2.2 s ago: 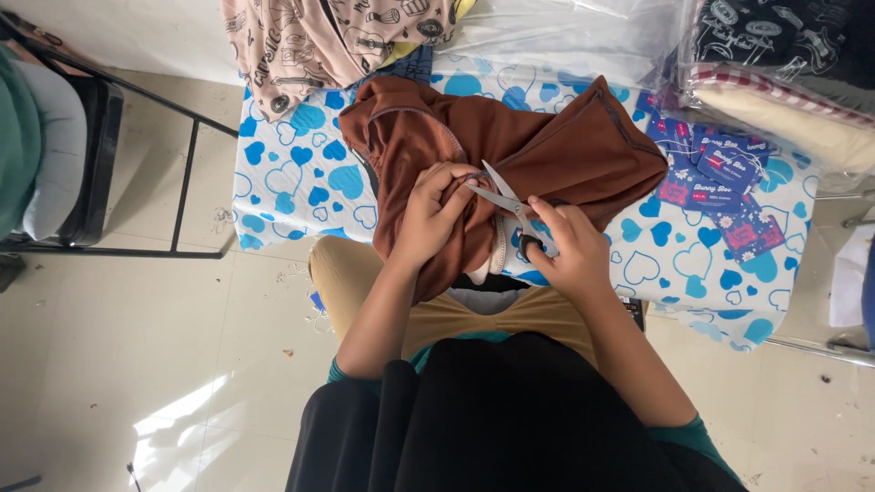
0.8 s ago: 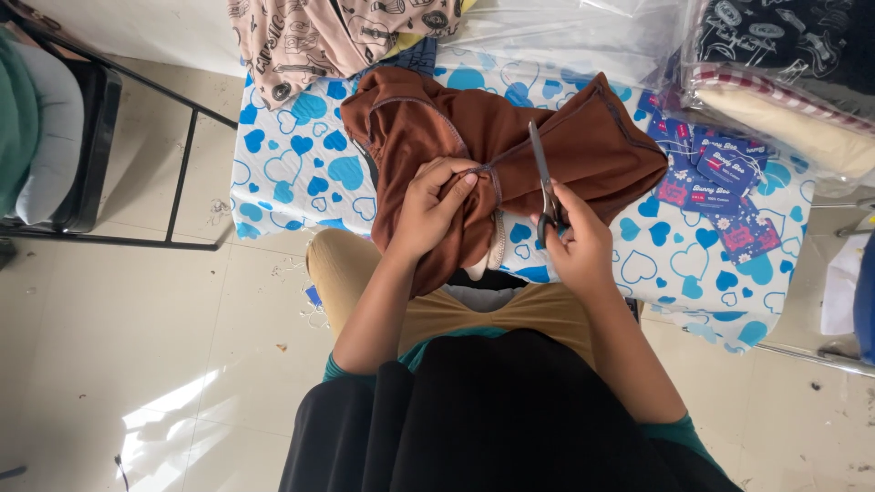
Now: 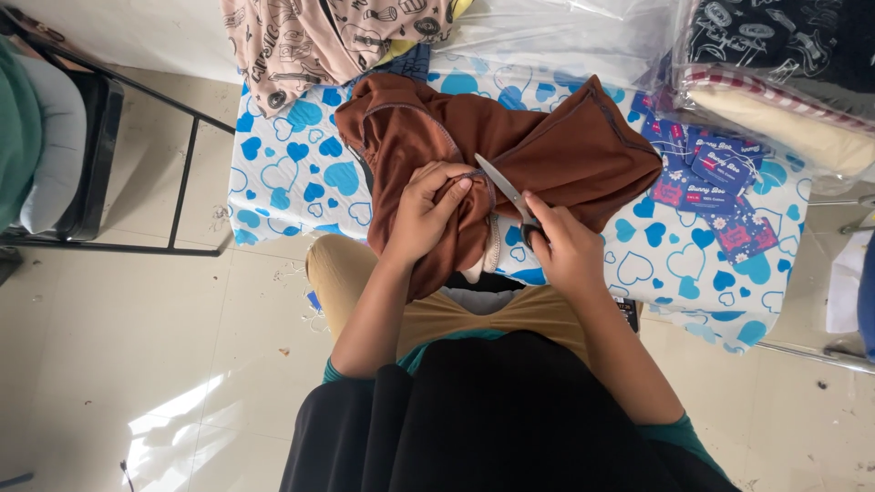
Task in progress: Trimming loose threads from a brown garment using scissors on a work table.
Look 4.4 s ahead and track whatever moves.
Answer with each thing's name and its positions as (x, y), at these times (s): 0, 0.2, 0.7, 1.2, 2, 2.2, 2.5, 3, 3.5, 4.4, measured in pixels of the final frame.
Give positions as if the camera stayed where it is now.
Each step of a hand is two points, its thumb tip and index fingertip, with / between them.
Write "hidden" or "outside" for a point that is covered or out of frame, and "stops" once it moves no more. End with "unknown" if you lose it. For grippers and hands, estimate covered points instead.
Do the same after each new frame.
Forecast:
black-handled scissors: (521, 205) (542, 195) (529, 199) (523, 204) (510, 218) (517, 213) (515, 211) (533, 196) (522, 203) (537, 197)
left hand: (466, 179)/(477, 175) (467, 181)/(478, 175) (466, 180)/(477, 174) (467, 180)/(478, 175) (461, 188)/(460, 187) (466, 189)/(464, 184) (469, 189)/(466, 183) (481, 183)/(473, 174) (471, 190)/(474, 178) (481, 191)/(473, 173)
right hand: (531, 226)/(529, 196) (530, 224)/(546, 189) (526, 226)/(531, 195) (528, 230)/(532, 197) (526, 236)/(518, 208) (527, 234)/(526, 205) (527, 229)/(521, 204) (532, 223)/(541, 194) (533, 226)/(529, 196) (533, 223)/(542, 190)

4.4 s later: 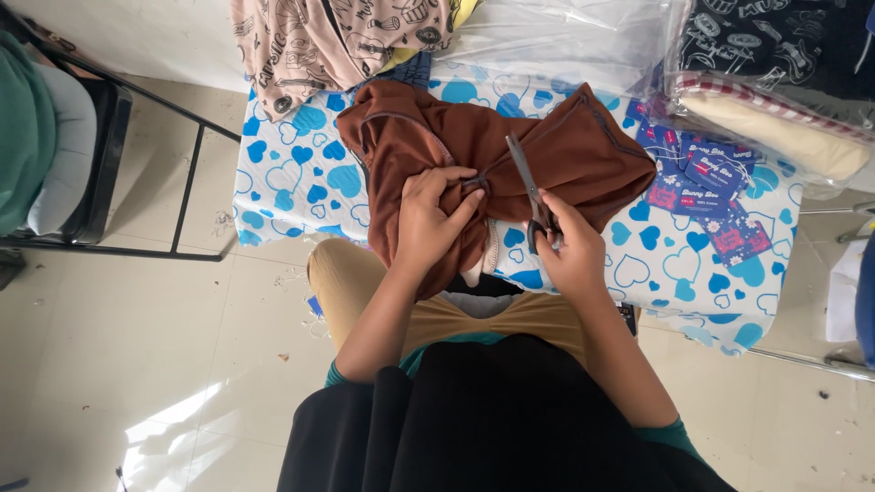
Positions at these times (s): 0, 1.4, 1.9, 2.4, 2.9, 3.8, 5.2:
brown garment: (481, 157) (479, 157) (477, 158) (479, 159) (478, 158) (479, 159) (529, 175)
black-handled scissors: (535, 200) (513, 209) (521, 204) (513, 212) (531, 195) (559, 188) (563, 200)
left hand: (480, 192)/(473, 175) (467, 186)/(465, 187) (467, 187)/(468, 184) (465, 187)/(463, 186) (465, 186)/(465, 183) (455, 182)/(465, 166) (468, 242)/(447, 234)
right hand: (531, 225)/(539, 193) (528, 229)/(522, 201) (529, 229)/(529, 199) (528, 229)/(521, 203) (534, 228)/(540, 196) (538, 216)/(560, 188) (525, 235)/(546, 193)

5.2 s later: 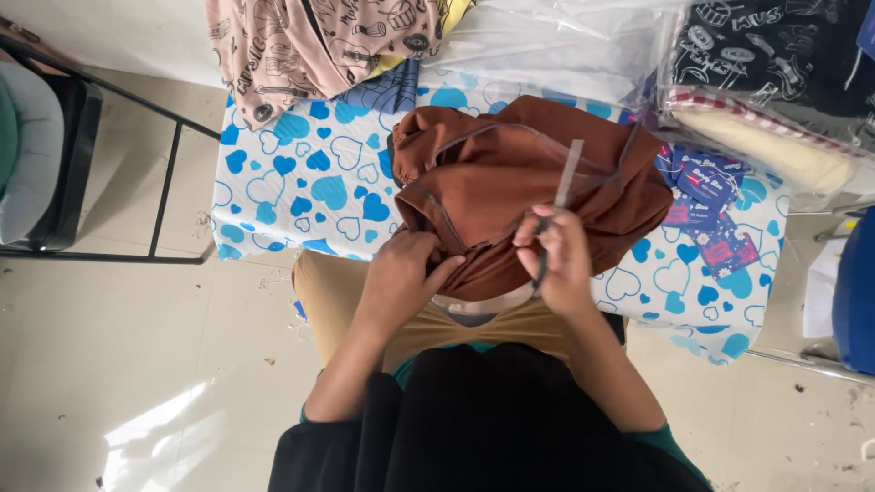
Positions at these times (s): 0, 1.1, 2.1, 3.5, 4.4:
black-handled scissors: (556, 215) (522, 237) (515, 249) (515, 252) (505, 255)
left hand: (459, 257)/(439, 249) (469, 228)/(466, 244) (462, 223)/(471, 222) (441, 224)/(436, 224) (446, 227)/(443, 224)
right hand: (518, 249)/(539, 207) (539, 266)/(539, 227) (532, 278)/(530, 240) (534, 273)/(525, 243) (529, 275)/(517, 248)

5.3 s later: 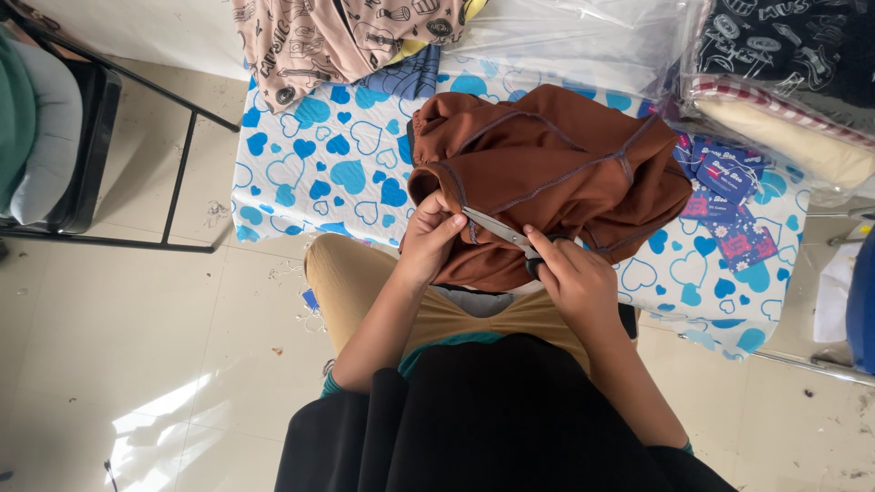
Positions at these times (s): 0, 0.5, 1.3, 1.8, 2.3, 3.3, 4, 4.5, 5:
black-handled scissors: (521, 242) (521, 242) (550, 230) (536, 250) (549, 241) (534, 236) (533, 245) (538, 242) (555, 234)
left hand: (466, 217)/(460, 214) (466, 215)/(460, 214) (467, 213)/(461, 207) (481, 216)/(473, 210) (471, 203)/(468, 181) (450, 212)/(469, 184) (474, 233)/(474, 215) stops
right hand: (547, 255)/(532, 232) (543, 253)/(528, 231) (545, 256)/(558, 218) (549, 272)/(546, 242) (551, 265)/(560, 236) (545, 262)/(545, 233) (536, 267)/(546, 237) (544, 265)/(545, 235) (537, 265)/(560, 234)

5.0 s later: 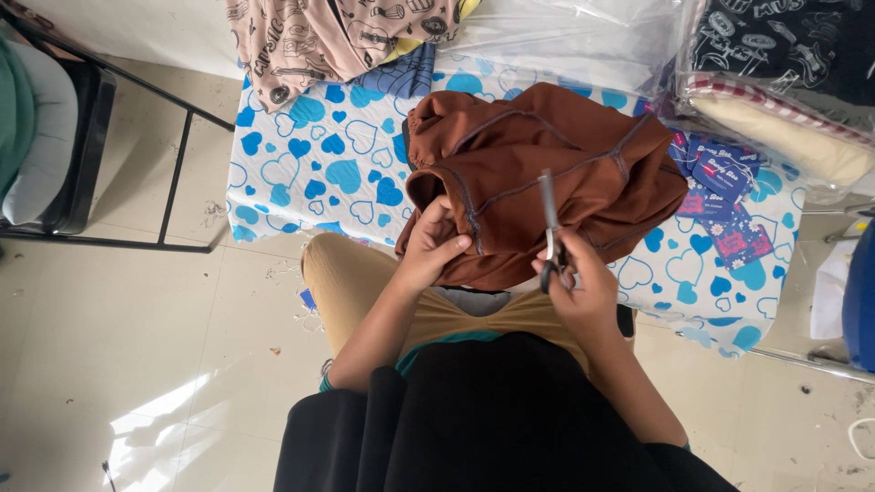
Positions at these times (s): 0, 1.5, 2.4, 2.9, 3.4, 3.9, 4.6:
black-handled scissors: (551, 232) (527, 238) (550, 230) (564, 230) (603, 213) (578, 234) (617, 221)
left hand: (472, 235)/(469, 210) (459, 220)/(452, 225) (451, 216)/(450, 215) (450, 215)/(452, 212) (450, 214)/(452, 213) (447, 212)/(459, 191) (444, 215)/(455, 186)
right hand: (534, 264)/(557, 232) (535, 267)/(537, 235) (543, 262)/(557, 228) (559, 264)/(569, 228) (594, 254)/(606, 218) (583, 273)/(588, 238) (614, 258)/(629, 222)

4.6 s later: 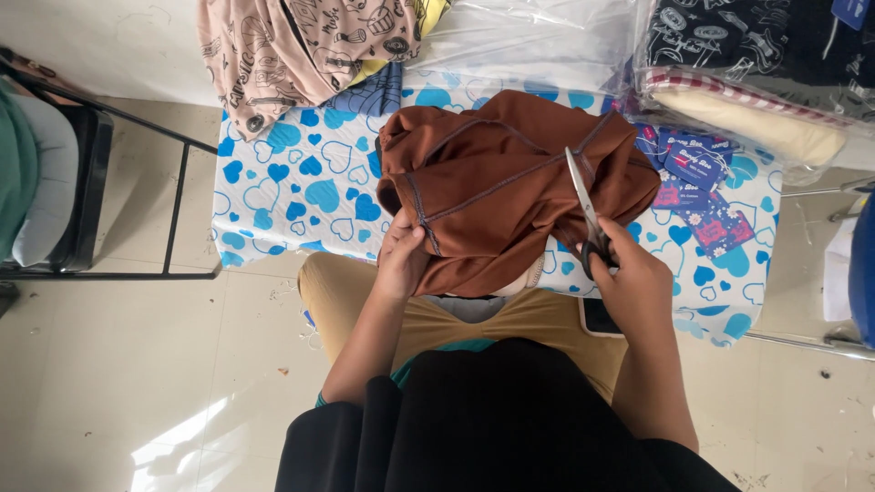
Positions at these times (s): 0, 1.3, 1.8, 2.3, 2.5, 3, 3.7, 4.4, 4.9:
black-handled scissors: (591, 219) (537, 236) (548, 229) (508, 261) (522, 245) (511, 247) (492, 259) stops
left hand: (419, 226)/(428, 197) (456, 213)/(457, 200) (449, 223)/(426, 186) (438, 214)/(425, 211) (438, 219)/(421, 222) (426, 224)/(414, 211) (428, 223)/(410, 205) (428, 229)/(404, 202) (419, 229)/(409, 217)
right hand: (591, 256)/(602, 219) (546, 272)/(547, 231) (551, 261)/(558, 228) (528, 286)/(514, 249) (536, 279)/(529, 237) (525, 276)/(519, 240) (509, 285)/(497, 250) stops

